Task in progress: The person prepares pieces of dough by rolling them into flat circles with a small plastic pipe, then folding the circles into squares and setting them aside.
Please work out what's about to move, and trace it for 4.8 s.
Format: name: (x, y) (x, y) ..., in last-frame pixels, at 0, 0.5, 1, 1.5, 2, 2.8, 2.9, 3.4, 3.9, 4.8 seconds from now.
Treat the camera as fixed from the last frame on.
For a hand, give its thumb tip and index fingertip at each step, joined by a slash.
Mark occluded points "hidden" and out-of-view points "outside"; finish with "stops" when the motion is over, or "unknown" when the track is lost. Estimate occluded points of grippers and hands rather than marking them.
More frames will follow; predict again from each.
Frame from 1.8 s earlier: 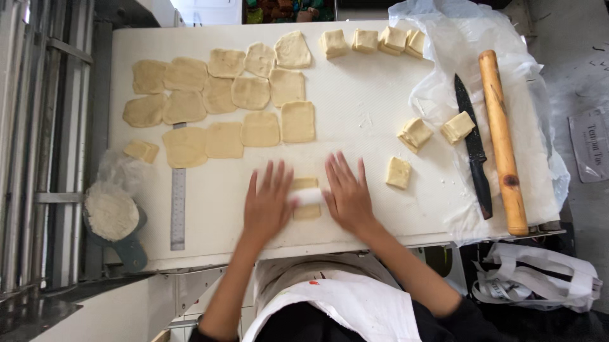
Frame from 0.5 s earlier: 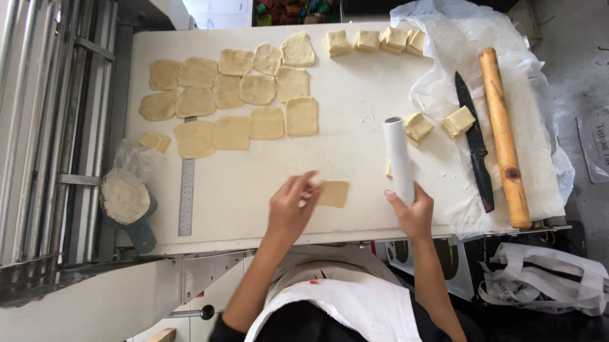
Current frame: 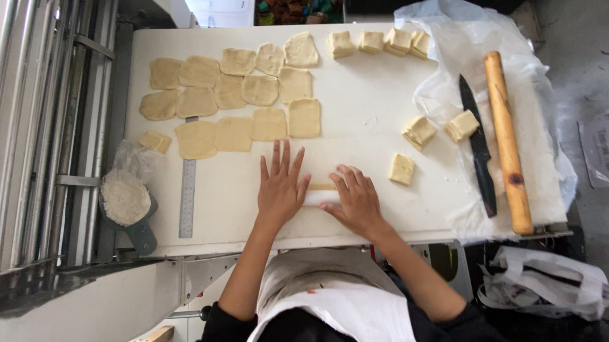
white plastic pipe: (316, 198) (317, 196) (310, 177) (315, 189) (318, 193) (315, 162) (318, 158) (315, 147) (322, 146) (322, 146)
flat dough piece: (321, 192) (319, 189) (312, 192) (316, 190) (320, 194) (312, 186) (313, 187) (315, 180) (311, 166) (332, 77)
left hand: (309, 174)/(301, 146) (309, 171)/(306, 144) (297, 134)/(287, 107) (302, 164)/(289, 137) (308, 189)/(282, 154) (307, 120)/(296, 92) (311, 130)/(302, 103) (323, 195)/(318, 190) (291, 153)/(296, 155) (279, 163)/(283, 154)
right hand: (320, 203)/(332, 172) (331, 181)/(330, 152) (327, 155)/(330, 128) (327, 181)/(341, 150) (338, 196)/(358, 165) (337, 129)/(345, 105) (339, 131)/(340, 111) (340, 165)/(338, 140) (334, 158)/(321, 161) (364, 82)/(372, 68)

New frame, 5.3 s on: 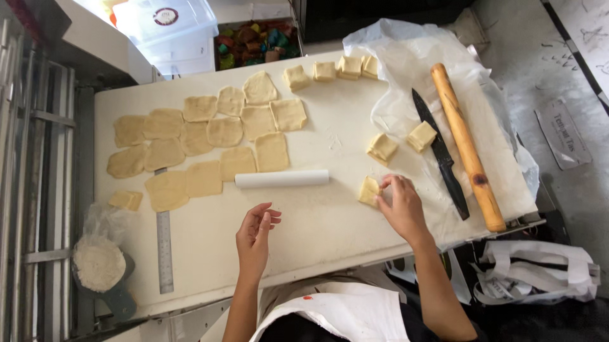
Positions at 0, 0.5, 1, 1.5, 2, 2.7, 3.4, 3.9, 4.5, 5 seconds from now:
white plastic pipe: (282, 179) (277, 178) (297, 233) (290, 191) (297, 238) (377, 200) (288, 218) (284, 219) (283, 206) (280, 213)
flat dough piece: (370, 191) (300, 218) (299, 218) (295, 205) (296, 209) (324, 238) (292, 217) (286, 216) stops
left hand: (267, 215)/(271, 205) (275, 242)/(271, 229) (291, 228)/(277, 203) (276, 168)/(264, 145) (283, 248)/(292, 230) (318, 238)/(317, 228) (271, 200)/(261, 177) (269, 204)/(259, 181) (269, 189)/(260, 165) (268, 199)/(254, 173)
right hand: (377, 196)/(384, 184) (305, 189)/(305, 168) (320, 242)/(309, 214) (297, 166)/(303, 136) (330, 238)/(323, 215) (387, 212)/(414, 194) (309, 214)/(300, 183) (299, 196)/(295, 169) (297, 178)/(297, 151) (291, 195)/(291, 165)

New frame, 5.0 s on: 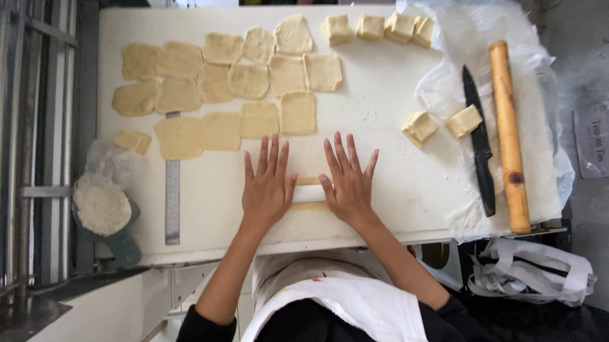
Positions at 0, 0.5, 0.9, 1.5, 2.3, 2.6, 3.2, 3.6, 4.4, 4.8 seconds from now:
white plastic pipe: (308, 194) (308, 210) (307, 195) (279, 205) (223, 213) stops
flat dough piece: (308, 193) (307, 194) (308, 198) (313, 214) (314, 211) (317, 212) (341, 186) (347, 188) (339, 127) (339, 127)
stack of dough squares: (420, 128) (420, 128) (420, 128) (420, 128) (420, 128) (420, 128) (420, 128) (420, 128) (420, 128) (422, 145)
left hand: (295, 174)/(283, 142) (291, 198)/(276, 170) (293, 172)/(278, 141) (261, 232)/(253, 212) (326, 208)/(315, 182) (332, 196)/(319, 195) (322, 169)/(316, 183) (341, 179)/(344, 175) (324, 151)/(331, 138) (271, 184)/(270, 173)
right hand: (321, 174)/(327, 141) (326, 200)/(333, 166) (321, 176)/(330, 141) (353, 187)/(359, 163) (323, 192)/(321, 185) (341, 190)/(334, 174) (364, 172)/(357, 179) (361, 179)/(367, 181) (377, 145)/(367, 125) (429, 150)/(442, 137)

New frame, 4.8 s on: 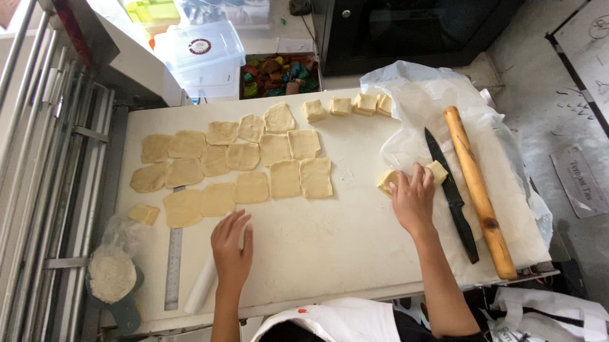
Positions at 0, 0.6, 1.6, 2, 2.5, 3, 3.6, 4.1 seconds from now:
stack of dough squares: (391, 183) (339, 224) (341, 239) (344, 231) (353, 226) (392, 198) stops
small dough square: hidden hidden (333, 244) (336, 234) (346, 229) (251, 264) (216, 316) (272, 266)
stack of dough squares: (314, 111) (314, 111) (314, 111) (314, 111) (314, 111) (314, 111) (299, 110) (420, 193)
left hand: (249, 226)/(248, 216) (326, 273)/(319, 264) (330, 243)/(330, 247) (331, 233)/(333, 237) (348, 251)/(335, 230) (244, 267)/(245, 261) (210, 318)/(209, 312) (271, 264)/(269, 259)
right hand: (391, 185)/(400, 173) (333, 231)/(348, 207) (349, 246)/(342, 222) (353, 240)/(351, 208) (360, 230)/(368, 199) (403, 191)/(399, 169) (294, 105)/(303, 96) (430, 192)/(456, 177)

